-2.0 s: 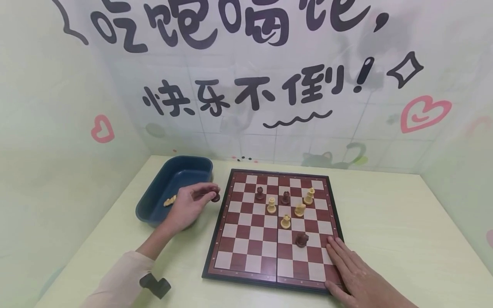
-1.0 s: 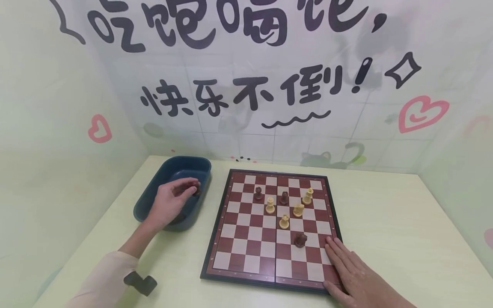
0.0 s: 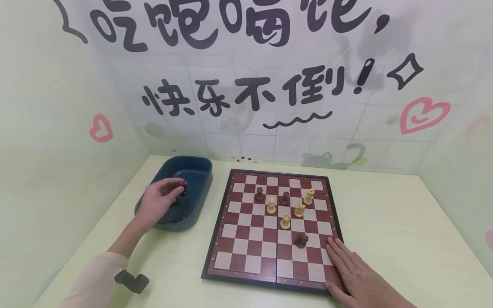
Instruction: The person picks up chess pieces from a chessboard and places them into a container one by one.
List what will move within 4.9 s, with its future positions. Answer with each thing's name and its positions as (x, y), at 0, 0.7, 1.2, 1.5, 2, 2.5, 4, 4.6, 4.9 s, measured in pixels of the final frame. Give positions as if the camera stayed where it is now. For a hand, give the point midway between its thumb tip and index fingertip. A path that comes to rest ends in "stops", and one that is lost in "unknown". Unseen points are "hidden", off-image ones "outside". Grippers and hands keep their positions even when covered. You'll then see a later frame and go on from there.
dark brown chess piece: (184, 190) (180, 193) (177, 195) stops
left hand: (178, 186) (182, 188) (198, 183) (209, 183) (232, 192) (243, 194) (265, 198) (268, 201) (268, 202)

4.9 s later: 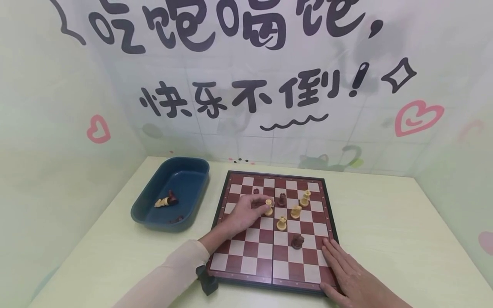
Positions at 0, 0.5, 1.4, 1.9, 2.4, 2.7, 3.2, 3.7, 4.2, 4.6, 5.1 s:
cream chess rook: (269, 207) (268, 206) (261, 201) (251, 195) (237, 191) (231, 190) (219, 186) (212, 182) (201, 179) (192, 182) (188, 182)
left hand: (265, 203) (264, 201) (256, 197) (248, 191) (234, 186) (227, 184) (216, 180) (208, 177) (197, 174) (189, 176) (183, 178)

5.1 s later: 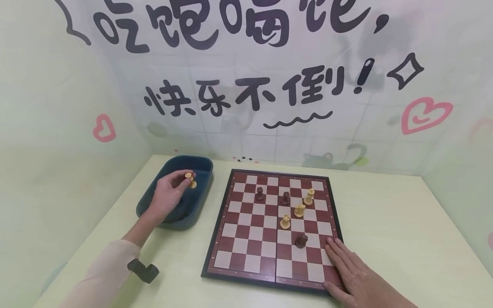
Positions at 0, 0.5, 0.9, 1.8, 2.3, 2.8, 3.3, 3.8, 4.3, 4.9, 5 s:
left hand: (187, 176) (185, 177) (183, 178) (204, 175) (225, 177) (238, 180) (251, 189) (256, 189) (257, 190) (256, 185) (255, 180)

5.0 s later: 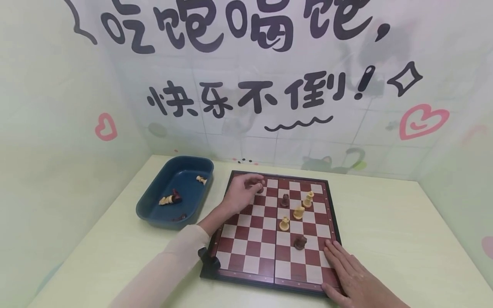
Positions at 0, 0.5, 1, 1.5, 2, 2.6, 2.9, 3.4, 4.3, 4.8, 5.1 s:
dark brown chess pawn: (260, 188) (250, 184) (247, 181) (236, 180) (224, 179) (213, 177) (204, 177) (195, 178) (181, 205) stops
left hand: (256, 182) (246, 175) (242, 173) (232, 173) (220, 171) (208, 169) (199, 169) (190, 170) (186, 169) (191, 169) (198, 171)

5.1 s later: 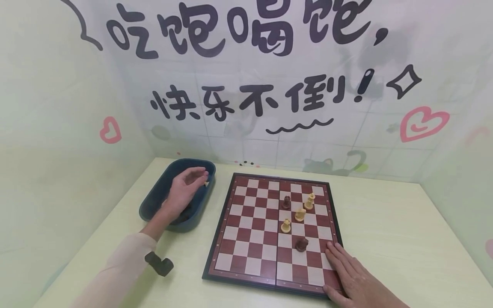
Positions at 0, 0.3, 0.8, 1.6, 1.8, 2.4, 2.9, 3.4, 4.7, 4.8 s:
cream chess pawn: (286, 226) (286, 226) (286, 226) (286, 226) (286, 226) (286, 226) (286, 226) (287, 225) (282, 215) (282, 215)
left hand: (200, 173) (208, 178) (221, 184) (235, 192) (241, 197) (264, 215) (274, 213) (282, 221) (277, 210) (277, 211)

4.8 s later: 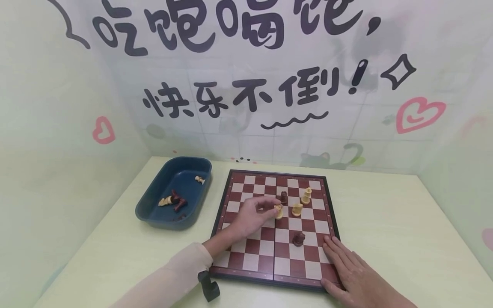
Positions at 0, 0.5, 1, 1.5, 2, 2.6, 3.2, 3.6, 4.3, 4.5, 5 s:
cream chess pawn: (279, 211) (276, 210) (267, 207) (256, 204) (245, 199) (228, 193) (203, 188) (195, 185) (183, 178) (179, 176) (179, 176)
left hand: (274, 207) (271, 206) (261, 202) (251, 200) (240, 194) (221, 188) (196, 183) (188, 182) (188, 181) (193, 182) (217, 183)

